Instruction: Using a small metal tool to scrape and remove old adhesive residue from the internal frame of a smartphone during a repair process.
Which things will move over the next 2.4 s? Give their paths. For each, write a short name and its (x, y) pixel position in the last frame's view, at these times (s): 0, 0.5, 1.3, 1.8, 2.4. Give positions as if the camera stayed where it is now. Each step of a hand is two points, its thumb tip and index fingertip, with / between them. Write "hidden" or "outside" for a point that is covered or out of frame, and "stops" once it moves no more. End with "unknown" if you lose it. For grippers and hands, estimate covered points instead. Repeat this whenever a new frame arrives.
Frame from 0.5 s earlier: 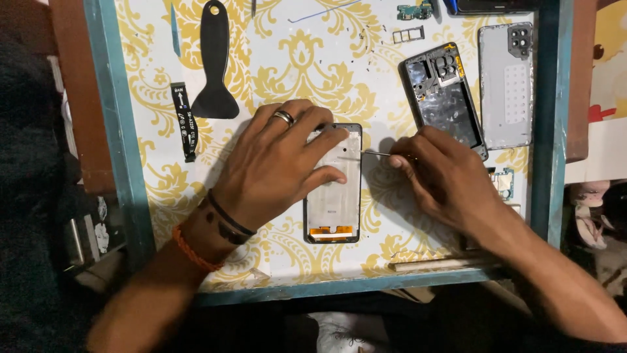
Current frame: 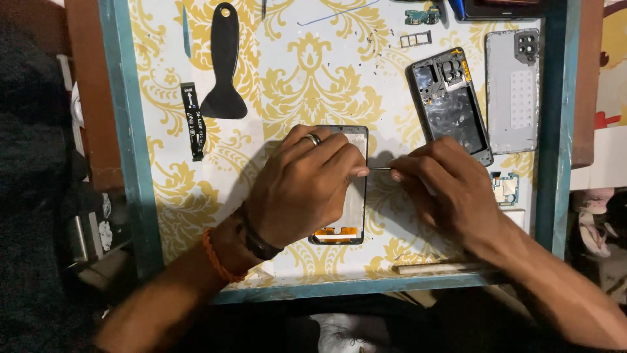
thin metal scraping tool: (382, 169) (401, 163) (442, 153) (360, 224) (386, 238)
left hand: (360, 154)/(346, 176) (350, 147)/(345, 160) (258, 131)/(253, 122) (83, 308)/(94, 291) (175, 310)/(176, 296)
right hand: (395, 171)/(397, 168) (410, 173)/(422, 162) (461, 155)/(469, 152) (390, 224)/(367, 200) (394, 227)/(377, 216)

